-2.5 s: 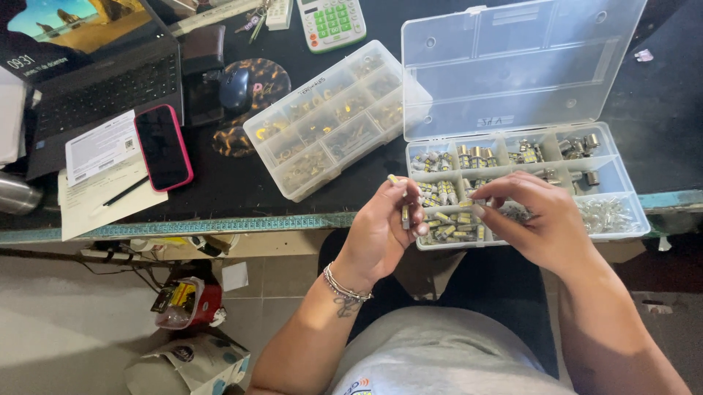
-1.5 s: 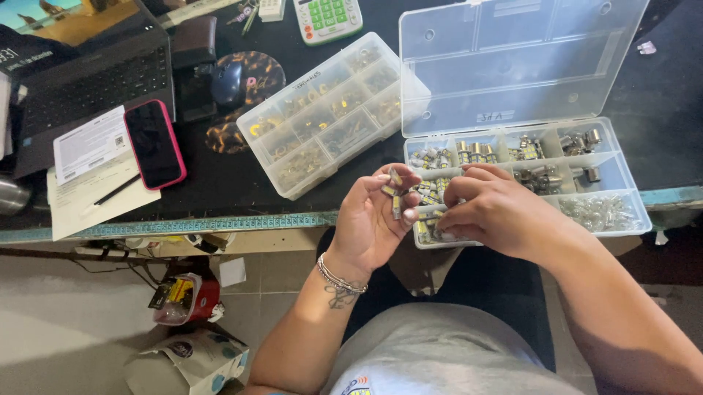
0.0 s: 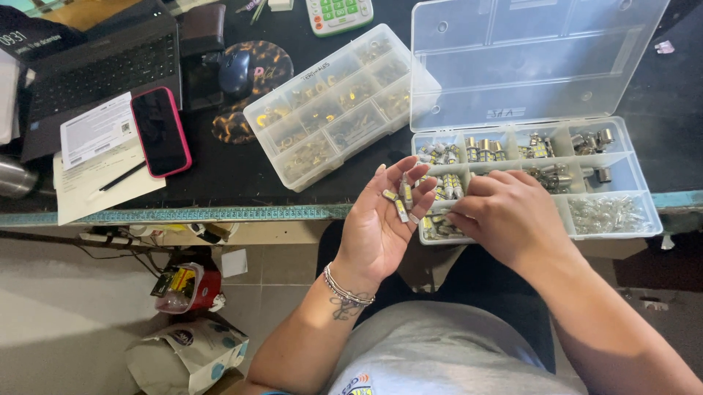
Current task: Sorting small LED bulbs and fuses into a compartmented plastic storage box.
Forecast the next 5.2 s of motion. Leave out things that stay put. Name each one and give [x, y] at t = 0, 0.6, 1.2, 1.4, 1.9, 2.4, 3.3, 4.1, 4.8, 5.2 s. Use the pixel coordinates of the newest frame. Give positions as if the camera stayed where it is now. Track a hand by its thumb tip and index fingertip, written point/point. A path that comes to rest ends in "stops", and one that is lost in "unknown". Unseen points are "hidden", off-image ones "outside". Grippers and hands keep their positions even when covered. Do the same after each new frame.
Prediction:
handful of small yellow LED bulbs: [401, 199] [416, 205] [400, 199] [401, 202] [410, 204] [423, 199] [421, 199] [426, 202] [409, 199] [406, 195]
left hand: [382, 168]/[411, 158] [412, 186]/[431, 171] [392, 175]/[411, 167] [395, 176]/[412, 169] [405, 177]/[422, 171] [419, 174]/[422, 173] [415, 171]/[418, 170] [417, 177]/[433, 170] [404, 170]/[401, 167] [388, 169]/[408, 168]
right hand: [454, 214]/[466, 213] [444, 205]/[446, 192] [468, 228]/[471, 216] [468, 220]/[473, 218] [475, 207]/[474, 200] [458, 216]/[451, 198] [462, 230]/[462, 230] [462, 205]/[458, 197] [467, 226]/[464, 223] [464, 230]/[464, 230]

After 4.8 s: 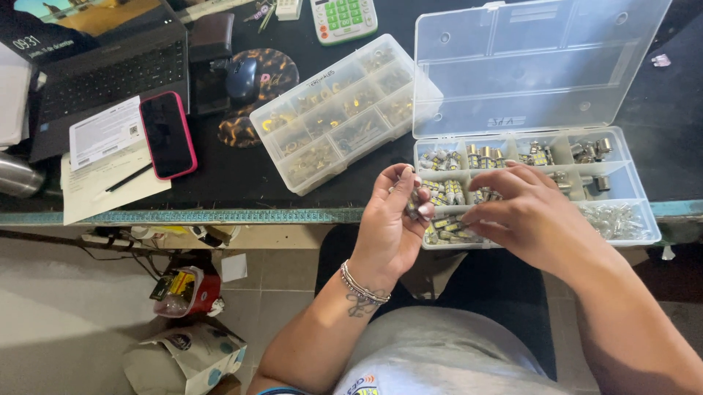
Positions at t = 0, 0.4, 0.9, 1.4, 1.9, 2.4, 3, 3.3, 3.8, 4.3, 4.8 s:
large clear compartment box of bulbs: [531, 165] [531, 165] [531, 165] [531, 165] [531, 165] [531, 165] [531, 165] [531, 165] [531, 165] [526, 152] [536, 151]
left hand: [409, 173]/[406, 171] [394, 172]/[412, 171] [417, 175]/[426, 171] [388, 171]/[392, 173] [392, 171]/[396, 174] [401, 176]/[400, 171] [443, 197]/[447, 195] [456, 198]/[459, 190] [396, 180]/[374, 183] [384, 175]/[373, 177] [403, 185]/[398, 173]
right hand: [470, 230]/[468, 226] [467, 234]/[467, 234] [429, 195]/[432, 188] [456, 232]/[452, 227] [458, 225]/[462, 227] [459, 230]/[459, 228] [469, 207]/[466, 199] [460, 196]/[456, 193] [445, 225]/[436, 218] [445, 207]/[438, 207] [444, 190]/[446, 167]

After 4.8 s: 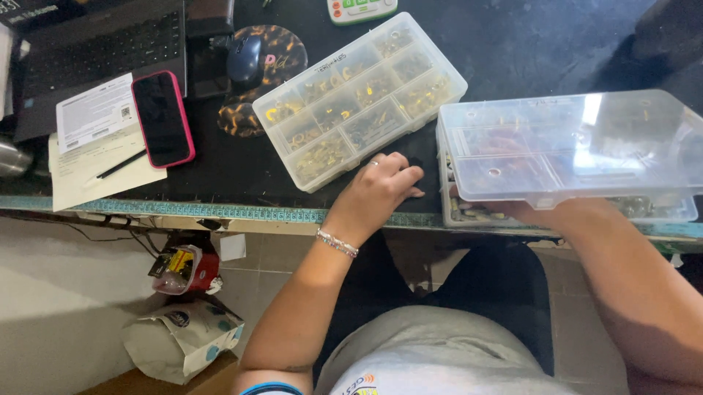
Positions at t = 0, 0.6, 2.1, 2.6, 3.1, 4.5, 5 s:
left hand: [420, 190]/[416, 178] [425, 199]/[428, 169] [455, 155]/[463, 121] [444, 228]/[456, 214] [448, 242]/[457, 232] [400, 197]/[396, 165] [422, 187]/[419, 176]
right hand: [463, 196]/[466, 172] [479, 194]/[463, 162] [477, 213]/[475, 209] [479, 216]/[482, 208] [481, 235]/[484, 214] [580, 267]/[601, 239] [575, 258]/[599, 237]

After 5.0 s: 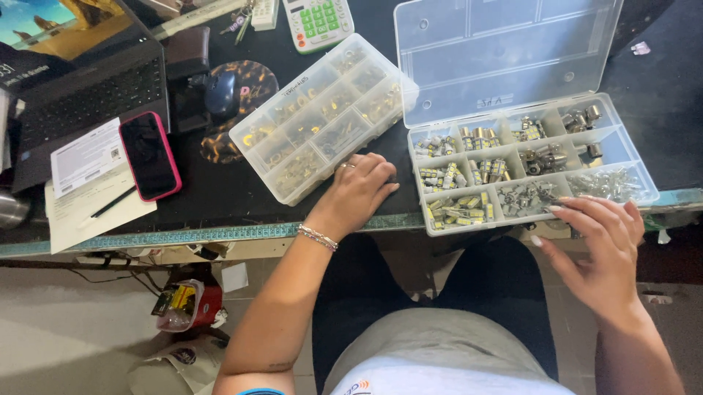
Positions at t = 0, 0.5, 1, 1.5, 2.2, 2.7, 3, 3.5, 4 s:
small clear compartment box of brass terminals: [323, 117] [323, 117] [318, 102] stops
handful of small yellow LED bulbs: hidden hidden hidden hidden hidden hidden [383, 188] [371, 187] [368, 188]
left hand: [395, 188]/[391, 178] [373, 175]/[351, 187] [362, 149]/[358, 142] [377, 153]/[358, 152] [479, 203]/[473, 191] [479, 195]/[477, 172] [364, 149]/[385, 163] [360, 163]/[375, 164] [389, 186]/[369, 168]
right hand: [543, 237]/[559, 213] [536, 241]/[553, 215] [467, 257]/[465, 243] [519, 238]/[523, 227] [524, 230]/[533, 219] [522, 232]/[530, 219] [443, 238]/[446, 216] [380, 198]/[376, 186] [480, 191]/[479, 181]

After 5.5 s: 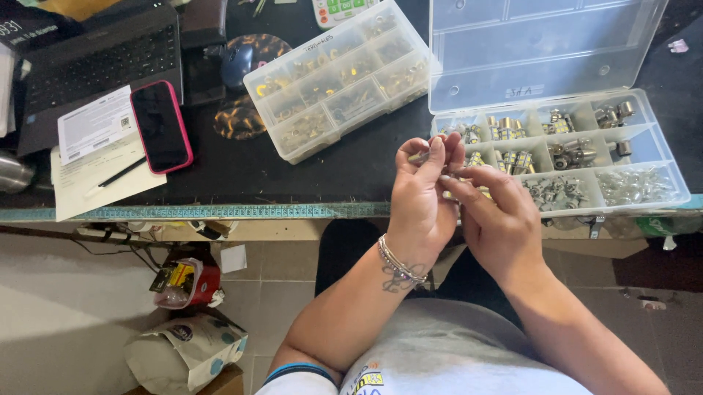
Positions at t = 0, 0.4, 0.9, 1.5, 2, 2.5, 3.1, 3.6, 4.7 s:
handful of small yellow LED bulbs: [431, 165] [447, 157] [452, 185] [431, 185] [441, 195] [440, 197] [425, 199] [469, 238] hidden
left hand: [438, 142]/[425, 147] [458, 143]/[439, 143] [425, 154]/[458, 165] [401, 158]/[440, 149] [417, 167]/[461, 157] [414, 168]/[452, 159] [405, 166]/[428, 183] [472, 184]/[512, 203] [479, 177]/[494, 163]
right hand: [467, 187]/[444, 181] [503, 191]/[489, 185] [488, 187]/[491, 170] [514, 175]/[518, 168] [456, 209]/[456, 199] [465, 197]/[471, 189] [503, 180]/[495, 174] [482, 210]/[486, 204] [527, 191]/[523, 185]

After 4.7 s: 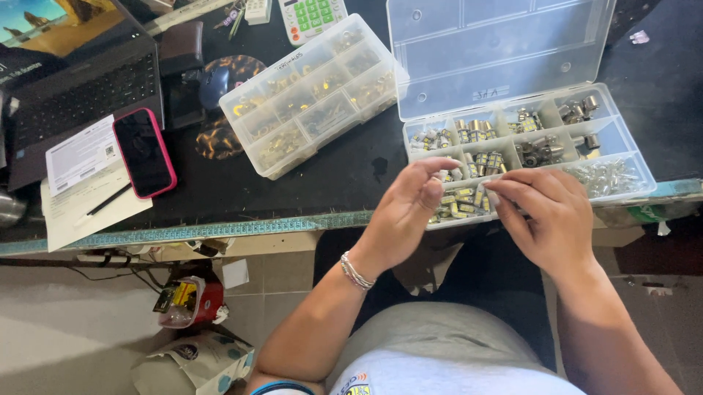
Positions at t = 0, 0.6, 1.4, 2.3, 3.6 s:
large clear compartment box of bulbs: [520, 137] [520, 137] [518, 142] [527, 162] [522, 163]
left hand: [437, 182]/[457, 166] [479, 233]/[475, 177] [430, 56]/[389, 31] [450, 234]/[471, 218] [422, 225]/[449, 222]
right hand: [494, 191]/[489, 185] [501, 201]/[497, 190] [586, 210]/[648, 176] [585, 218]/[651, 186] [587, 216]/[646, 190]

